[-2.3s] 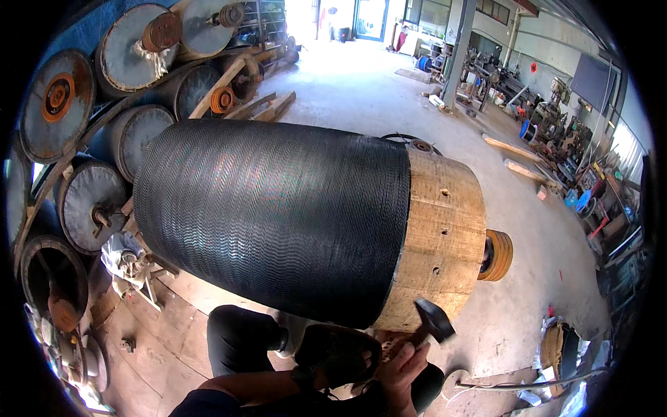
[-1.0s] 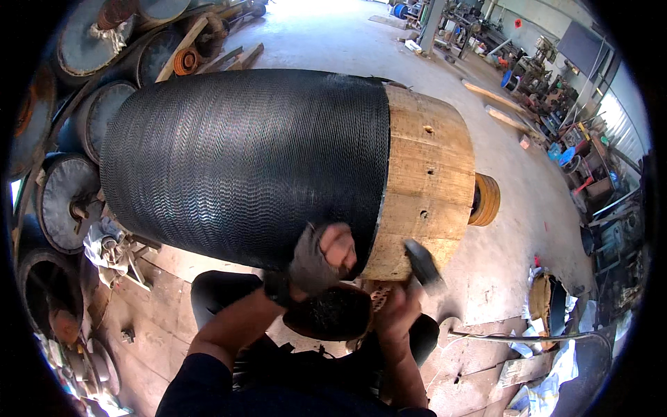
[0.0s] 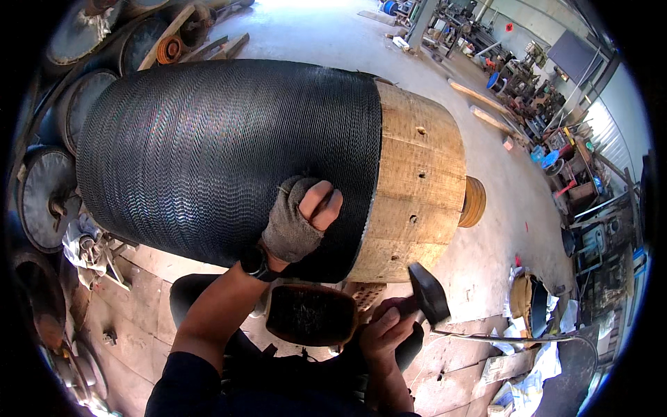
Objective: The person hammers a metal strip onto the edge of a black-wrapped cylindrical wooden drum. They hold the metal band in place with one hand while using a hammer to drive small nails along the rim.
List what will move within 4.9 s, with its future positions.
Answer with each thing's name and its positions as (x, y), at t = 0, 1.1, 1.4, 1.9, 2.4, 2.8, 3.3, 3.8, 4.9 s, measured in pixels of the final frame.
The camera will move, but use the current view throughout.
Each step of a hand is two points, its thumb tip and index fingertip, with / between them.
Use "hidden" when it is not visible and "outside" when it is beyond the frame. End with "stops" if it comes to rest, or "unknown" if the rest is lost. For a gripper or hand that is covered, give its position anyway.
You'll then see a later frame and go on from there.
steel-headed hammer: (419, 299) (374, 278) (377, 274) (379, 263) (413, 288) (410, 283) (401, 275) (385, 258) (404, 268)
left hand: (325, 209)/(340, 195) (348, 244)/(369, 230) (351, 243)/(368, 220) (361, 238)/(367, 203) (356, 286)/(358, 258) (344, 330)/(342, 321) (350, 328)/(357, 319) (348, 331)/(353, 323) (341, 284)/(345, 270)
right hand: (384, 302)/(382, 306) (365, 295)/(374, 293) (368, 293)/(374, 293) (373, 285)/(379, 280) (390, 302)/(397, 292) (382, 288)/(387, 287) (386, 295)/(385, 295) (378, 283)/(379, 289) (386, 288)/(386, 290)

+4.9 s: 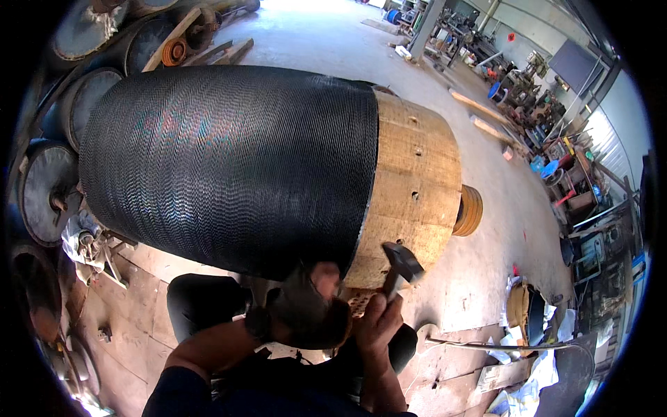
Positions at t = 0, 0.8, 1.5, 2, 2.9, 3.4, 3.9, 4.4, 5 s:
steel-headed hammer: (397, 274) (374, 280) (368, 273) (373, 272) (376, 268) (403, 306) (395, 285) (391, 281) (393, 273)
black-wrapped wooden drum: (274, 172) (280, 173) (277, 174) (277, 174) (277, 174) (277, 174) (275, 176) (272, 174) (259, 164)
left hand: (336, 288)/(339, 275) (310, 200)/(335, 189) (351, 253)/(363, 219) (358, 250)/(364, 215) (334, 325)/(339, 308) (339, 324)/(339, 308) (332, 207)/(345, 194) (332, 207)/(346, 194) (333, 200)/(350, 185)
right hand: (379, 293)/(379, 295) (364, 302)/(368, 305) (359, 298)/(364, 299) (366, 294)/(372, 291) (364, 289)/(369, 287) (366, 300)/(368, 299) (376, 301)/(373, 304) (372, 298)/(377, 298) (367, 292)/(378, 285)

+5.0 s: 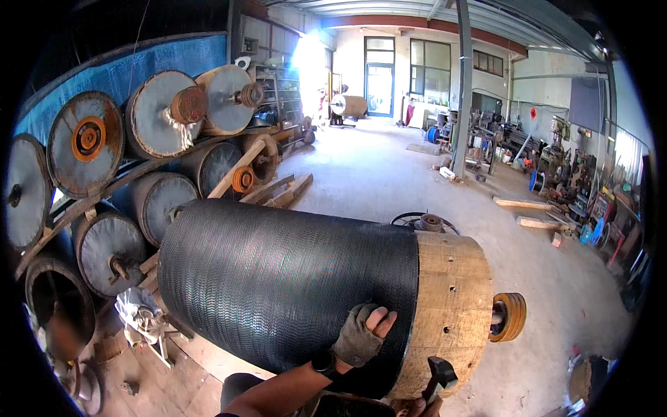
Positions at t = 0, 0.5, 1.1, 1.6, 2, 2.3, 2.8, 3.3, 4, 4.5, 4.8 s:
steel-headed hammer: (437, 382) (427, 387) (420, 383) (422, 377) (429, 379) (442, 389) (435, 379) (453, 397) (434, 377) (439, 391) (419, 385)
black-wrapped wooden drum: (323, 296) (335, 300) (339, 305) stops
left hand: (384, 326)/(397, 313) (382, 307)/(391, 294) (393, 363)/(405, 348) (403, 358)/(411, 334) (408, 360)/(410, 332) (386, 401)/(396, 379) outside outside outside/(387, 406) (367, 336)/(382, 324) (371, 335)/(386, 324)
right hand: (412, 399)/(423, 393) (410, 405)/(419, 402) (408, 402)/(414, 400) (413, 396)/(415, 398) (421, 397)/(425, 394) (424, 397)/(425, 395) (422, 398)/(415, 403) (424, 400)/(428, 401) (416, 396)/(421, 398) (416, 404)/(416, 405) (408, 406)/(414, 404)

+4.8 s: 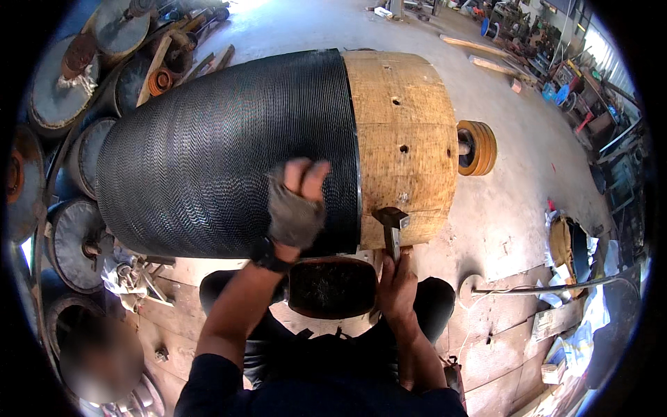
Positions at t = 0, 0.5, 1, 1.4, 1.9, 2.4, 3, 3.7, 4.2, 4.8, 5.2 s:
steel-headed hammer: (392, 232) (390, 232) (391, 227) (409, 231) (395, 221) (433, 249) (400, 221) (413, 220) (396, 240) (391, 231) (394, 222)
left hand: (313, 182)/(323, 162) (354, 211)/(357, 180) (365, 203)/(361, 165) (365, 230)/(358, 192) (366, 300)/(369, 281) (362, 301)/(362, 285) (307, 187)/(315, 169) (312, 179)/(322, 158) (339, 208)/(353, 188) (357, 210)/(359, 178) (366, 203)/(359, 166)
right hand: (387, 260)/(393, 256) (386, 258)/(391, 256) (386, 253)/(394, 246) (401, 256)/(403, 252) (389, 246)/(395, 249) (403, 261)/(399, 263) (393, 245)/(397, 250) (401, 250)/(403, 256) (389, 264)/(394, 261) (387, 259)/(391, 257) (391, 252)/(397, 251)

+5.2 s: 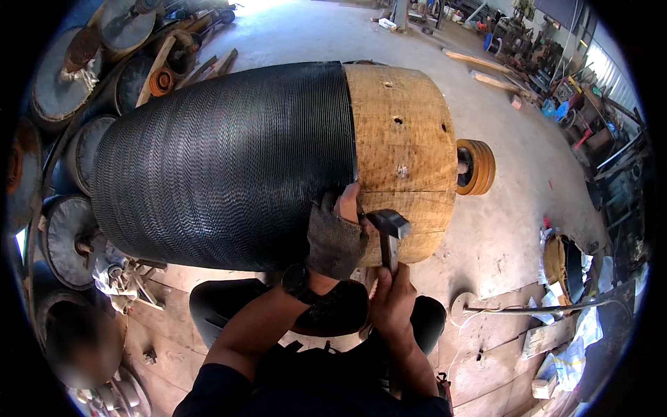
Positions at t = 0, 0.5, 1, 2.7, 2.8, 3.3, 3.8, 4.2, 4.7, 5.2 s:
steel-headed hammer: (389, 239) (388, 232) (452, 291) (390, 256) (390, 256) (385, 246) (387, 236) (411, 252) (387, 239) (438, 267)
left hand: (361, 218)/(356, 180) (350, 320)/(353, 304) (358, 316)/(364, 308) (331, 216)/(339, 195) (349, 234)/(352, 211) (358, 222)/(357, 189) (365, 232)/(359, 192) (356, 321)/(359, 297) (351, 318)/(355, 303) (327, 236)/(332, 218)
right hand: (384, 269)/(390, 268) (384, 269)/(389, 270) (402, 285)/(396, 287) (381, 281)/(388, 281) (382, 282)/(387, 282) (381, 276)/(386, 277) (389, 271)/(394, 271) (398, 276)/(397, 275) (386, 272)/(390, 274) (403, 282)/(398, 284)

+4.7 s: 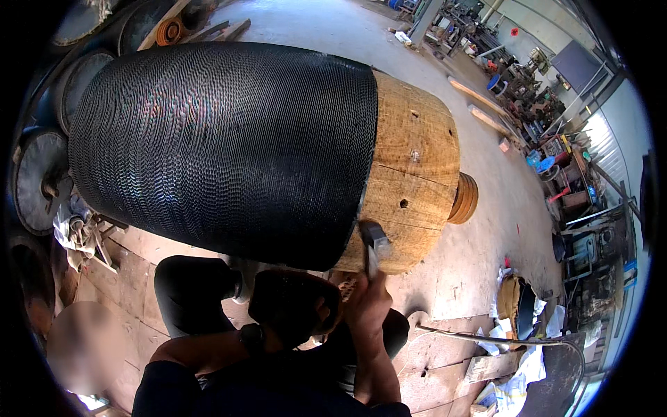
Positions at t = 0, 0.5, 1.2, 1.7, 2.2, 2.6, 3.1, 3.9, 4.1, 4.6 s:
steel-headed hammer: (373, 250) (420, 287) (403, 276) (370, 257) (367, 260) (371, 255) (365, 254) (411, 310) (375, 261) (406, 299)
left hand: (322, 320)/(328, 306) (321, 237)/(331, 221) (312, 182)/(328, 166) (317, 190)/(335, 172) (343, 238)/(357, 213) (351, 234)/(363, 199) (321, 313)/(324, 293) (324, 315)/(326, 297) (327, 318)/(332, 295) (328, 322)/(330, 302)
right hand: (366, 282)/(369, 284) (385, 295)/(377, 295) (365, 278)/(373, 273) (359, 281)/(367, 275) (355, 287)/(360, 286) (360, 288)/(368, 283) (355, 285)/(362, 278) (368, 292)/(368, 293) (363, 287)/(364, 291) (368, 290)/(367, 292)

